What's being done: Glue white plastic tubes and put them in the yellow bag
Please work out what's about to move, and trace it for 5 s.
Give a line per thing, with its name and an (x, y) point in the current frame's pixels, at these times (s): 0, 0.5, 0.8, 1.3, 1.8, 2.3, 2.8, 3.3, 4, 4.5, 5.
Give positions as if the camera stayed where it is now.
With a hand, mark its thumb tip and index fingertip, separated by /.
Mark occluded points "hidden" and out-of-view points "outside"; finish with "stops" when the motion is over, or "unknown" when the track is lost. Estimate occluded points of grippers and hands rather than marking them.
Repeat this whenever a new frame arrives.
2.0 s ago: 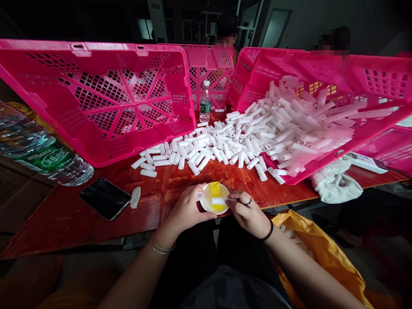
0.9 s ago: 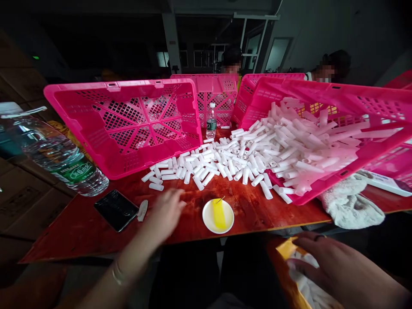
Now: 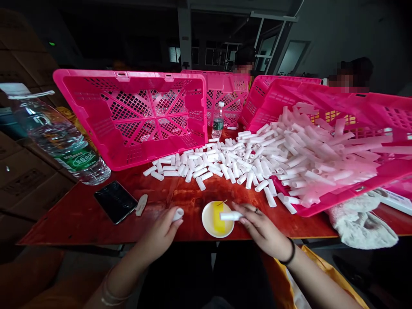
white plastic tube: (231, 216) (228, 212) (225, 216) (228, 221) (228, 224) (227, 220) (267, 289) hidden hidden hidden hidden
white tube cap: (178, 214) (205, 214) (205, 213) (205, 217) (204, 216) (209, 219) (257, 288) hidden hidden hidden hidden
white plastic tube: hidden hidden hidden hidden hidden hidden hidden hidden (249, 201) (225, 212) (227, 216)
white tube cap: hidden hidden hidden hidden hidden hidden hidden (157, 176) (178, 210) (195, 214) (205, 218)
left hand: (178, 218)/(181, 212) (217, 247)/(210, 211) (218, 242)/(211, 212) (217, 242)/(211, 211) (216, 242)/(211, 208) (205, 220)/(210, 213) outside/(254, 296) (156, 180)/(162, 175) (178, 213)/(178, 210) (190, 217)/(197, 216) (215, 242)/(213, 209)
right hand: (242, 219)/(231, 206) (231, 214)/(225, 209) (231, 220)/(224, 219) (236, 226)/(230, 217) (237, 230)/(229, 222) (231, 226)/(227, 220) (265, 274)/(266, 289) (288, 234)/(285, 224) (253, 201)/(254, 201) (232, 216)/(226, 216) (232, 221)/(226, 215)

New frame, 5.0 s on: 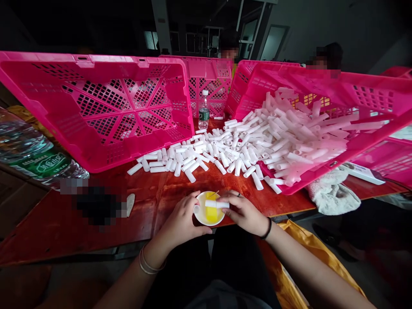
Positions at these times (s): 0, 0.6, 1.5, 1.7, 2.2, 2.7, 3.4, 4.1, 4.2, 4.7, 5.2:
white plastic tube: (217, 204) (216, 210) (222, 218) (242, 263) hidden hidden hidden hidden hidden hidden hidden
white tube cap: (196, 209) (195, 209) (209, 220) (235, 268) hidden hidden hidden hidden hidden hidden hidden
white plastic tube: hidden hidden hidden hidden (209, 157) (234, 174) (217, 200) (216, 206) (218, 207) (218, 211) (219, 212)
white tube cap: hidden hidden hidden hidden (190, 179) (173, 196) (196, 207) stops
left hand: (208, 230)/(203, 200) (208, 226)/(200, 209) (206, 224)/(212, 217) (245, 269)/(253, 297) (185, 180)/(193, 177) (173, 198)/(177, 191) (208, 229)/(202, 198) stops
right hand: (222, 208)/(216, 203) (224, 216)/(220, 214) (225, 212)/(226, 221) (243, 250)/(239, 263) (216, 159)/(213, 164) (234, 172)/(235, 173) (222, 203)/(217, 197) (224, 212)/(217, 211) (224, 210)/(220, 205) (226, 215)/(222, 214) (226, 218)/(221, 209)

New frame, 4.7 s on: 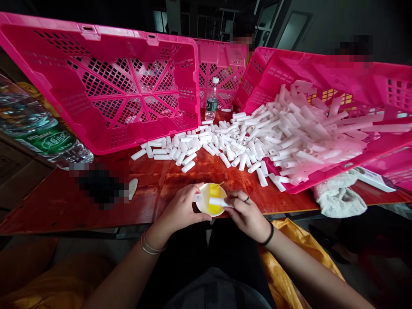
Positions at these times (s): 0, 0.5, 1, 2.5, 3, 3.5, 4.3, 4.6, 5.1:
white plastic tube: hidden hidden hidden hidden (257, 176) (223, 188) (221, 197) (220, 200) (220, 203)
white tube cap: hidden hidden (189, 166) (189, 166) (187, 167) (189, 180) (199, 198) stops
left hand: (210, 220)/(205, 189) (210, 220)/(205, 189) (199, 199)/(201, 192) (227, 247)/(231, 242) (185, 172)/(187, 172) (190, 183)/(194, 181) (210, 220)/(204, 195) stops
right hand: (228, 207)/(223, 206) (228, 210)/(223, 201) (234, 205)/(233, 199) (259, 246)/(267, 259) (258, 178)/(260, 178) (231, 194)/(223, 180) (225, 201)/(220, 195) (225, 205)/(218, 199) (228, 202)/(223, 199)

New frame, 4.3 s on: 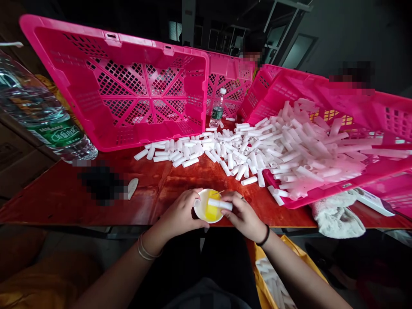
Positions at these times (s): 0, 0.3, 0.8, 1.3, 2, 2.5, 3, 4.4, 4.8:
white plastic tube: (220, 204) (218, 207) (218, 210) (217, 210) (219, 210) (228, 211) (269, 271) hidden hidden
white tube cap: (197, 203) (197, 204) (198, 204) (196, 204) (196, 202) (208, 210) (251, 268) hidden hidden
left hand: (207, 226)/(203, 200) (208, 226)/(202, 202) (208, 226)/(202, 203) (207, 226)/(202, 203) (206, 225)/(202, 199) (205, 210)/(213, 203) (264, 291)/(261, 268) (209, 229)/(202, 185) (209, 230)/(201, 185)
right hand: (224, 208)/(219, 202) (224, 212)/(217, 206) (227, 210)/(222, 206) (225, 216)/(220, 213) (226, 221)/(219, 220) (232, 213)/(229, 211) (277, 256)/(277, 276) (217, 193)/(216, 197) (214, 193)/(214, 195)

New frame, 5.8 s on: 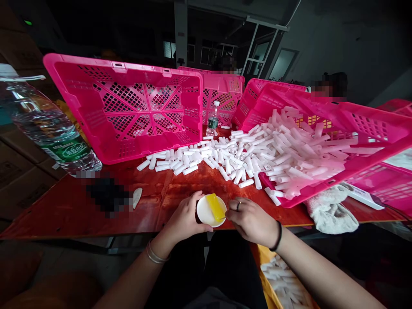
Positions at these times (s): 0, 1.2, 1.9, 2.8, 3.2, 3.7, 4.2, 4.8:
white plastic tube: hidden hidden (226, 164) (218, 200) (218, 200) (218, 201) (219, 201) (230, 202)
white tube cap: hidden hidden (181, 176) (198, 209) stops
left hand: (211, 231)/(203, 192) (202, 210)/(193, 183) (177, 180)/(181, 177) (208, 232)/(204, 206) (208, 232)/(204, 205) (208, 232)/(203, 208) (208, 231)/(204, 207) (207, 226)/(201, 205)
right hand: (233, 217)/(229, 224) (213, 191)/(217, 192) (223, 168)/(224, 168) (225, 205)/(219, 195) (224, 204)/(220, 196) (225, 203)/(220, 199) (225, 205)/(221, 204) (239, 209)/(235, 206)

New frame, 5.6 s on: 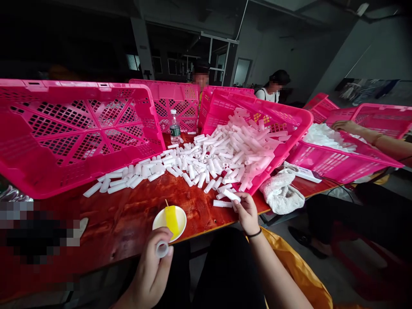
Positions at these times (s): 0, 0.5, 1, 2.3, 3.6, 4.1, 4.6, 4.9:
yellow sponge on a stick: (172, 221) (172, 221) (172, 221) (172, 221) (169, 226) stops
white plastic tube: (215, 214) (223, 224) (222, 241) hidden hidden hidden hidden hidden
white tube cap: (162, 249) (201, 224) (213, 250) hidden hidden hidden hidden hidden
white plastic tube: (223, 203) (223, 203) (223, 203) (199, 212) (172, 216) (171, 216) (171, 217) (172, 214)
white tube cap: hidden hidden hidden (139, 184) (155, 226) (154, 227) (153, 227) (148, 224)
left hand: (165, 248)/(168, 239) (202, 229)/(208, 216) (215, 246)/(217, 262) (137, 187)/(137, 185) (167, 250)/(162, 222) (166, 251)/(162, 218) (165, 251)/(161, 218) (157, 233)/(154, 220)

